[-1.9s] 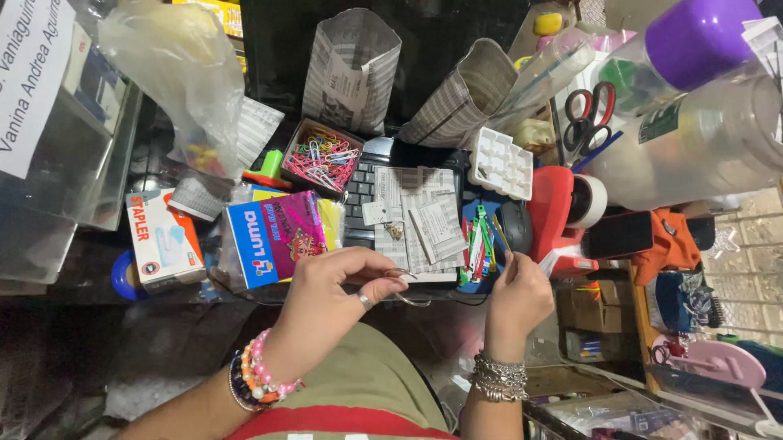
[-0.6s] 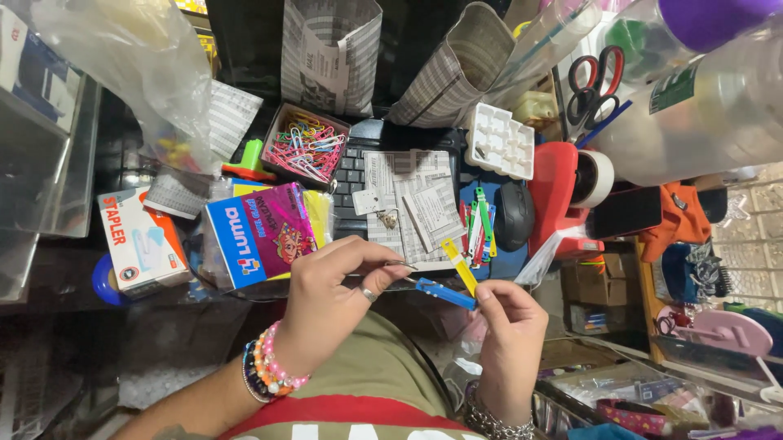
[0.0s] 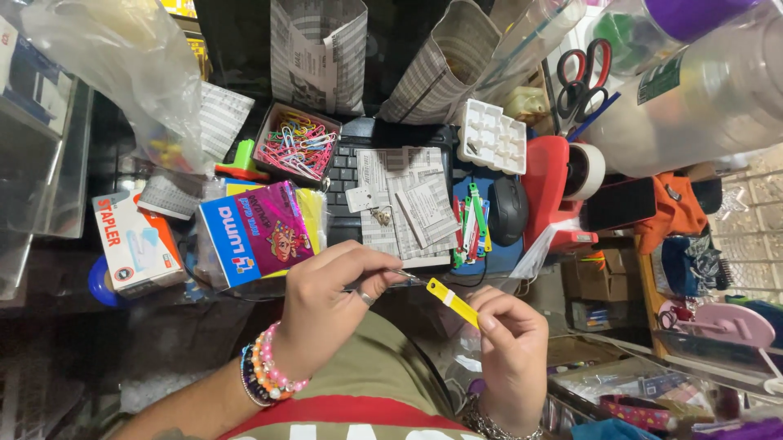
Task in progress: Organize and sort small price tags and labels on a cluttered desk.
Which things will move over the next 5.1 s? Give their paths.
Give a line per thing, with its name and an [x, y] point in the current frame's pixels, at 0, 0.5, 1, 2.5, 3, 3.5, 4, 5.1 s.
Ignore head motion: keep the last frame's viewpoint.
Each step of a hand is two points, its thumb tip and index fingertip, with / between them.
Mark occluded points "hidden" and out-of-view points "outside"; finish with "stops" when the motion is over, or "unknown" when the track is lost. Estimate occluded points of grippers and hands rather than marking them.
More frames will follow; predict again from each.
metal binder ring for tags: [406, 277] [401, 269] [402, 278] [413, 274] [400, 271] [393, 265] [403, 251] [393, 267]
bunch of red, white and green tags: [471, 226] [471, 226] [468, 223] [464, 292] [450, 295] [438, 293] [441, 280] [394, 270]
left hand: [397, 271]/[396, 268] [390, 260]/[388, 260] [390, 270]/[390, 268] [408, 273]/[398, 266] [397, 268]/[386, 264] [391, 266]/[381, 256] [385, 250]/[374, 238] [389, 257]/[382, 253]
right hand: [481, 316]/[477, 327] [487, 253]/[496, 247] [472, 242]/[473, 246] [478, 305]/[485, 300] [477, 303]/[479, 301] [461, 307]/[468, 303] [452, 295]/[461, 290] [477, 250]/[491, 246]

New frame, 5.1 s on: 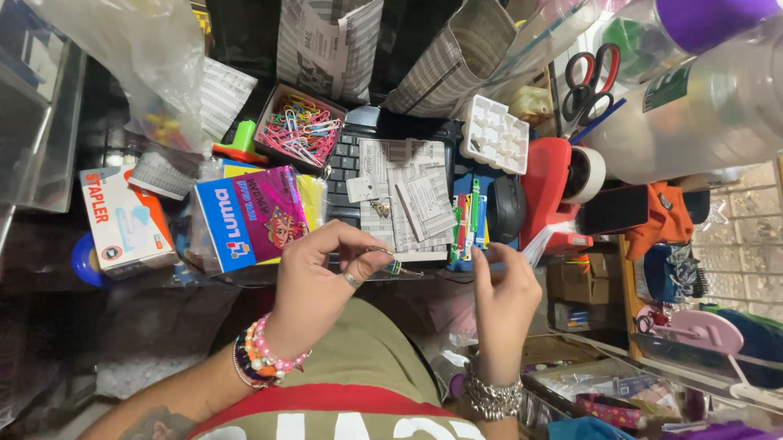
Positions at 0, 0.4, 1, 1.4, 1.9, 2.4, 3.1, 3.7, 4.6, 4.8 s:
metal binder ring for tags: [394, 262] [402, 271] [403, 263] [401, 253] [397, 246] [393, 261] [394, 268] [398, 271] [415, 254] [408, 253]
red plastic tag: hidden hidden [458, 204] [468, 203] [448, 276] [431, 270] hidden hidden hidden hidden
bright green plastic tag: hidden hidden hidden [478, 197] [466, 289] [452, 282] [458, 291] [399, 273] hidden hidden
left hand: [391, 252]/[384, 247] [396, 264]/[387, 264] [400, 259]/[390, 255] [396, 249]/[385, 245] [388, 239]/[383, 240] [382, 252]/[380, 254] [389, 261]/[381, 258] [386, 260]/[385, 260] [400, 248]/[398, 247] [395, 248]/[393, 245]
right hand: [476, 249]/[489, 246] [456, 241]/[471, 244] [455, 228]/[464, 234] [473, 218]/[474, 220] [473, 285]/[468, 283] [461, 280]/[460, 286] [475, 291]/[480, 289] [463, 255]/[467, 251] [457, 243]/[468, 243] [465, 260]/[477, 257]

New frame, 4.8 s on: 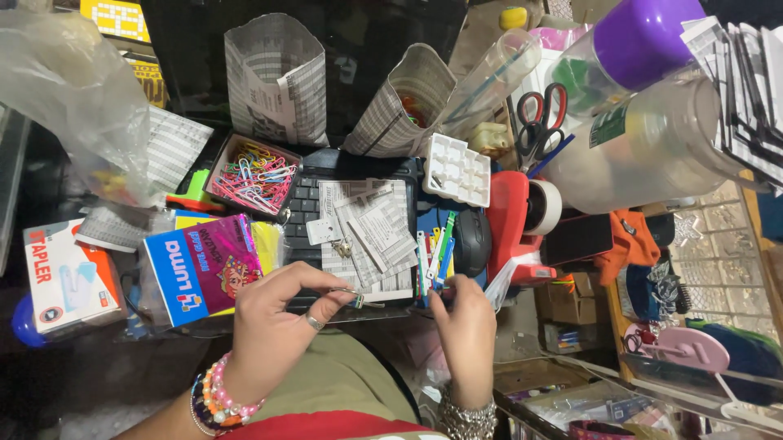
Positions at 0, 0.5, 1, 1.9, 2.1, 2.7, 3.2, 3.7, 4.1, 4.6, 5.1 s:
metal binder ring for tags: [360, 297] [361, 304] [352, 311] [357, 300] [346, 298] [330, 252] [324, 244] [321, 241] [328, 246] stops
bunch of green and dark tags: hidden [430, 267] [427, 269] [428, 243] [378, 235] [410, 248] [401, 262] [392, 268] [400, 267] [404, 269] [389, 268]
left hand: [347, 292]/[344, 290] [351, 299]/[345, 297] [342, 307]/[336, 305] [354, 286]/[347, 283] [340, 283]/[333, 279] [329, 251]/[316, 249] [321, 242]/[307, 237] [320, 240]/[303, 238] [328, 245]/[313, 244] [335, 245]/[313, 244] [333, 240]/[312, 242]
right hand: [432, 294]/[445, 290] [420, 295]/[428, 296] [433, 292]/[432, 297] [442, 270]/[443, 274] [403, 259]/[403, 264] [425, 276]/[434, 271] [418, 285]/[424, 283] [414, 289]/[421, 289] [417, 288]/[423, 287] [419, 290]/[427, 287] [412, 287]/[419, 287]

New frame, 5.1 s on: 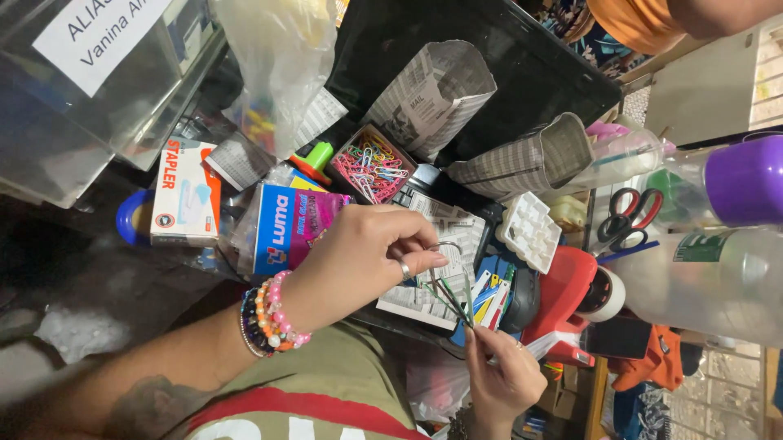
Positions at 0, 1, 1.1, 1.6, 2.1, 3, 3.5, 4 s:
metal binder ring for tags: [443, 263] [443, 257] [443, 252] [449, 246] [446, 215] [455, 225] [447, 237] [430, 281]
bunch of green and dark tags: [453, 301] [446, 293] [449, 293] [446, 275] [449, 255] [438, 239] [435, 257] hidden
left hand: [445, 262]/[427, 256] [442, 251]/[426, 251] [444, 248]/[429, 249] [450, 241]/[438, 238] [447, 210]/[439, 210] [452, 214]/[443, 214] [451, 223]/[440, 227] [428, 265]/[423, 269]
right hand: [469, 327]/[477, 330] [465, 326]/[470, 326] [464, 326]/[469, 326] [464, 325]/[461, 309] [457, 289]/[460, 291] [518, 311]/[524, 313] [483, 325]/[505, 324] [462, 309]/[487, 328]

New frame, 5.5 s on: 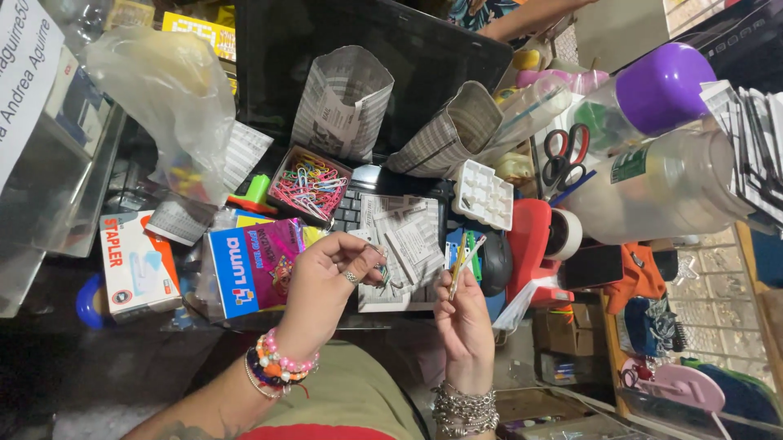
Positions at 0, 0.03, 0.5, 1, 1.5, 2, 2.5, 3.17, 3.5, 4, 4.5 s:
metal binder ring for tags: [383, 266] [383, 267] [393, 262] [394, 240] [394, 231] [395, 231] [400, 247] [399, 255] [401, 257] [396, 253] [384, 252]
yellow plastic tag: [458, 264] [457, 265] [446, 252] [428, 257] [419, 251] hidden hidden hidden hidden hidden hidden
red plastic tag: [470, 255] [470, 256] [468, 252] [461, 246] [464, 250] [449, 254] [424, 275] [409, 275] hidden hidden hidden
white plastic tag: [458, 275] [456, 273] [453, 256] [468, 266] [476, 268] [470, 277] [448, 299] [447, 286] [456, 280] [419, 278] [405, 241]
left hand: [377, 248]/[376, 251] [378, 248]/[376, 251] [386, 252]/[380, 255] [389, 228]/[382, 235] [393, 222]/[387, 225] [389, 220]/[384, 225] [402, 235]/[395, 239] [390, 240]/[381, 245] [398, 245]/[390, 250] [395, 240]/[387, 246] [376, 234]/[370, 238]
right hand: [456, 277]/[451, 267] [453, 278]/[450, 266] [450, 271]/[442, 258] [431, 263]/[432, 263] [427, 261]/[427, 269] [440, 261]/[436, 275] [420, 291]/[417, 326] [461, 273]/[429, 285] [488, 270]/[432, 283] [434, 287]/[428, 315] [424, 252]/[421, 244]

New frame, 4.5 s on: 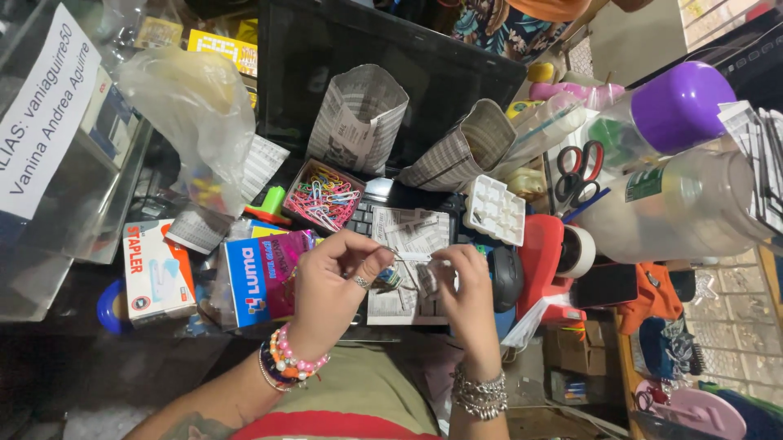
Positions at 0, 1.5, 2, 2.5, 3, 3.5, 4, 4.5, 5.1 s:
metal binder ring for tags: [396, 268] [404, 271] [413, 294] [423, 302] [422, 299] [429, 300] [435, 298] [429, 294] [417, 255]
bunch of blue, white, yellow and green tags: [475, 276] [475, 276] [475, 276] [475, 276] [475, 276] [475, 276] [479, 280] [495, 276] [504, 289]
left hand: [388, 250]/[383, 253] [394, 259]/[386, 261] [408, 274]/[398, 279] [423, 295]/[417, 294] [412, 288]/[414, 286] [422, 290]/[421, 292] [425, 287]/[423, 290] [419, 285]/[419, 285] [408, 248]/[407, 248]
right hand: [434, 267]/[432, 259] [434, 340]/[457, 327] [434, 315]/[432, 313] [443, 313]/[435, 318] [527, 313]/[525, 318] [450, 304]/[482, 311] [458, 299]/[475, 308] [486, 298]/[489, 317] [485, 304]/[487, 334]

